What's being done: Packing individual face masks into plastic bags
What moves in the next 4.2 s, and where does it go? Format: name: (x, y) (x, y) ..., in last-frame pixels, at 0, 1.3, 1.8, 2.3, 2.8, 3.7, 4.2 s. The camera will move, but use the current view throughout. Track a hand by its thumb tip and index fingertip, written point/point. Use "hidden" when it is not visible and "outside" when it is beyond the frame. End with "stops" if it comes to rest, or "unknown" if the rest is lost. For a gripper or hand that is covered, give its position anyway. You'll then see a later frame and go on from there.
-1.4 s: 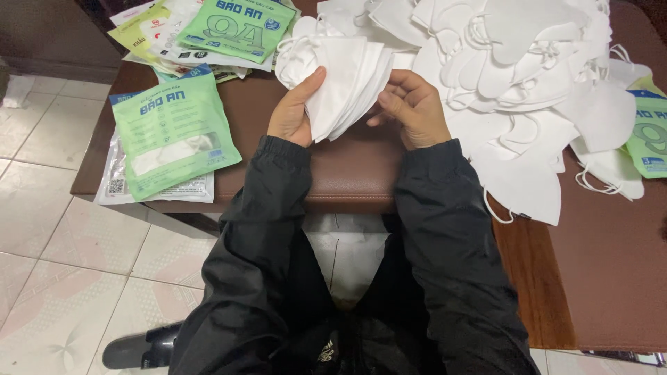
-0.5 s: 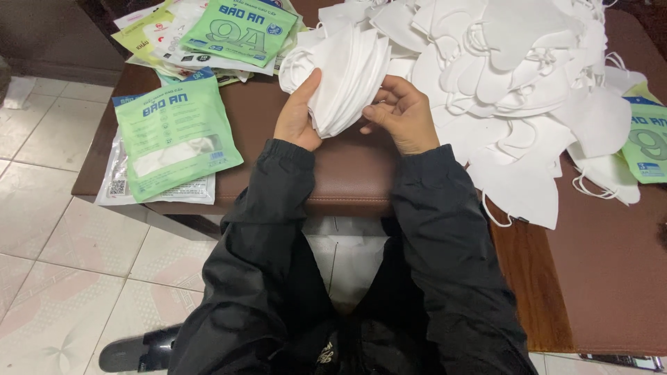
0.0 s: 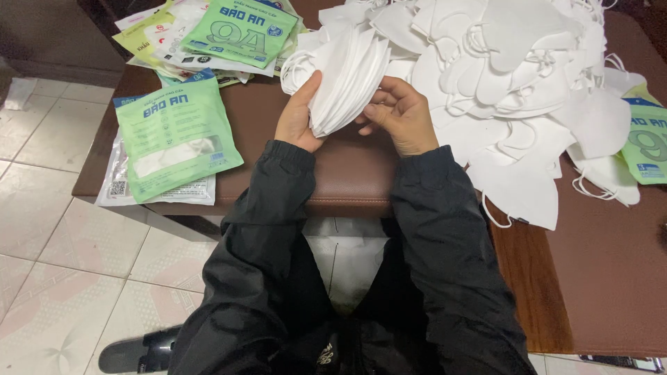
left hand: (320, 73)/(338, 68) (323, 73)/(338, 68) (322, 73)/(338, 70) (321, 73)/(337, 70) (328, 66)/(337, 72) (329, 63)/(338, 70) (324, 74)/(338, 69)
right hand: (365, 109)/(369, 83) (379, 86)/(376, 74) (382, 87)/(381, 78) (385, 87)/(381, 79) (376, 94)/(379, 82) (373, 93)/(376, 80) (369, 99)/(372, 88)

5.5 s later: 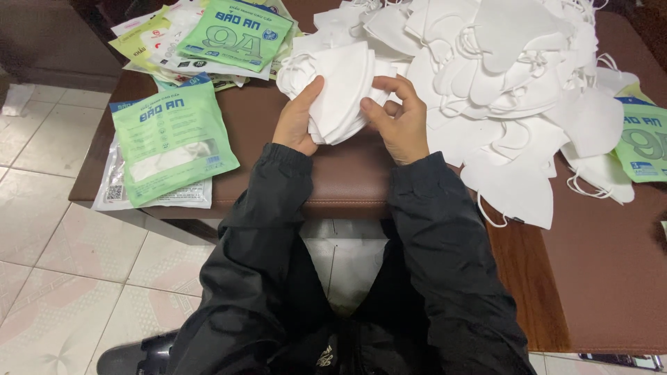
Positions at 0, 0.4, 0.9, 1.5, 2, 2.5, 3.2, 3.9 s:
stack of white face masks: (336, 89) (339, 88) (345, 91) (348, 94) (370, 88) (370, 88) (399, 74) (414, 61)
green Bao An mask bag: (237, 34) (237, 34) (237, 34) (237, 34) (237, 34) (240, 34) (274, 50) (323, 116)
left hand: (327, 71)/(332, 77) (321, 69)/(321, 75) (355, 112)/(337, 80) (350, 107)/(341, 82) (274, 65)/(262, 55) (265, 56)/(265, 61) (319, 86)/(292, 59) (294, 103)/(277, 116)
right hand: (365, 100)/(374, 85) (364, 98)/(399, 56) (363, 122)/(384, 82) (370, 101)/(404, 74) (380, 97)/(394, 77) (382, 96)/(396, 76) (403, 81)/(419, 74) (425, 73)/(442, 68)

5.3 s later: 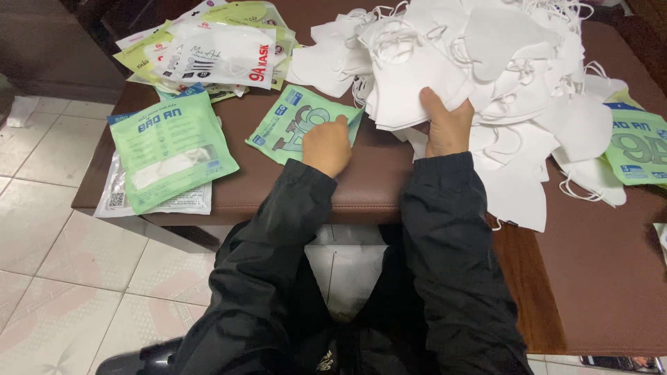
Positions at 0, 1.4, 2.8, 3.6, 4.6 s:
stack of white face masks: (413, 79) (382, 169) hidden hidden hidden
green Bao An mask bag: (304, 127) (316, 117) (330, 105) (375, 123) (362, 131)
left hand: (345, 143)/(339, 126) (327, 116)/(337, 99) (380, 144)/(386, 128) (359, 164)/(405, 122) (350, 115)/(349, 107)
right hand: (418, 87)/(438, 77) (390, 153)/(379, 131) (357, 123)/(365, 111) (378, 124)/(379, 105) (388, 103)/(398, 94)

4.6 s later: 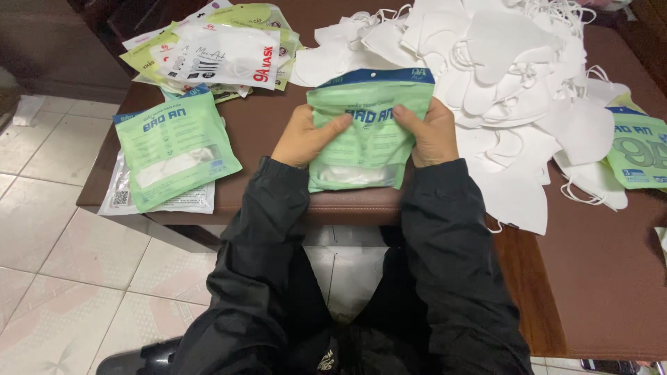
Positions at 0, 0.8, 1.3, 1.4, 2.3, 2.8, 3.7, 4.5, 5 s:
green Bao An mask bag: (367, 130) (355, 127) (362, 108) (373, 96) (276, 147) (247, 152) stops
left hand: (355, 115)/(354, 107) (324, 84)/(323, 89) (315, 84)/(315, 81) (350, 117)/(341, 94) (386, 132)/(387, 114) (358, 108)/(359, 95) (346, 110)/(349, 103) (350, 114)/(353, 108) (355, 106)/(357, 113)
right hand: (392, 103)/(402, 95) (399, 97)/(405, 98) (369, 113)/(376, 100) (378, 105)/(388, 89) (297, 124)/(317, 106) (318, 121)/(327, 101) (430, 111)/(426, 103) (456, 125)/(483, 92) (376, 148)/(376, 128)

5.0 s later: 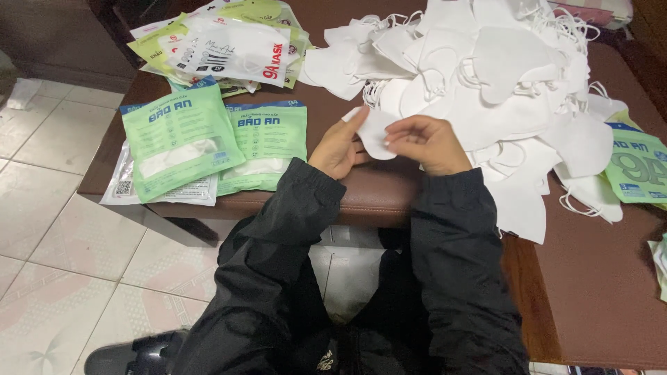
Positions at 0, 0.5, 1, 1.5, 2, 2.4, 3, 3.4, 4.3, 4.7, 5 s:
small bunch of white face masks: (379, 132) (378, 132) (370, 133) (371, 134) (371, 136) (369, 136) (376, 134) (347, 108) (373, 136) (378, 132) (373, 130)
white face mask: hidden (449, 122) (441, 122) (438, 124) (437, 122) (407, 128) (378, 132) (347, 108) hidden hidden hidden
white face mask: hidden hidden hidden hidden hidden hidden (400, 170) (400, 156) (381, 161) (380, 131) (375, 129)
left hand: (369, 106)/(368, 113) (362, 124)/(347, 93) (356, 128)/(369, 112) (356, 128)/(369, 114) (354, 127)/(367, 115) (365, 116)/(365, 107) (360, 124)/(351, 85) (325, 106)/(336, 89) (389, 132)/(378, 121) (362, 122)/(359, 106) (352, 119)/(362, 98)
right hand: (386, 149)/(387, 129) (497, 113)/(553, 111) (478, 123)/(511, 115) (452, 132)/(474, 123) (477, 104)/(484, 104) (440, 106)/(447, 106) (419, 110)/(424, 107) (409, 151)/(436, 130) (403, 143)/(404, 136) (458, 109)/(466, 98) (485, 99)/(500, 94)

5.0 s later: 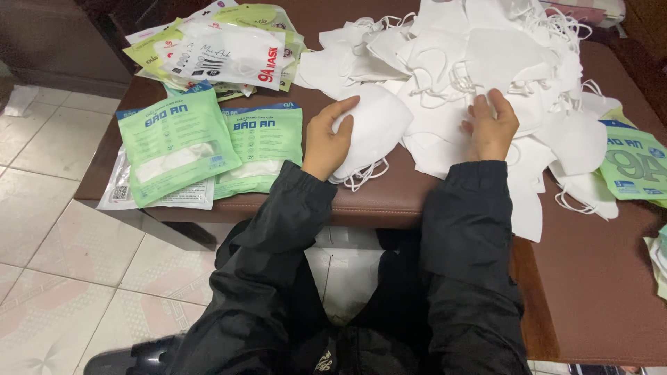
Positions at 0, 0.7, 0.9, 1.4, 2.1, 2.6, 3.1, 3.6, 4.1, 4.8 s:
small bunch of white face masks: (369, 128) (369, 131) (362, 130) (360, 126) (361, 129) (351, 122) (360, 121) (363, 120) (348, 110) (355, 116)
white face mask: (501, 63) (373, 123) (364, 128) (361, 125) hidden hidden hidden hidden hidden hidden
white face mask: hidden (436, 123) (433, 122) (429, 120) (370, 121) (352, 120) (362, 118) (367, 117) (351, 108) (357, 114)
white face mask: hidden hidden hidden hidden hidden (509, 110) (509, 110) (512, 105) (417, 102) (415, 110)
left hand: (348, 118)/(358, 97) (353, 114)/(353, 107) (341, 113)/(321, 76) (336, 113)/(346, 101) (344, 90)/(349, 102) (329, 111)/(300, 70) (337, 110)/(344, 97) (344, 108)/(349, 97) (332, 105)/(334, 88) (333, 109)/(339, 94)
right hand: (480, 97)/(494, 91) (350, 151)/(362, 164) (412, 111)/(408, 113) (447, 123)/(452, 121) (380, 128)/(388, 129) (432, 123)/(457, 120) (507, 107)/(529, 110) (518, 111)/(526, 115) (419, 118)/(429, 104) (425, 122)/(441, 102)

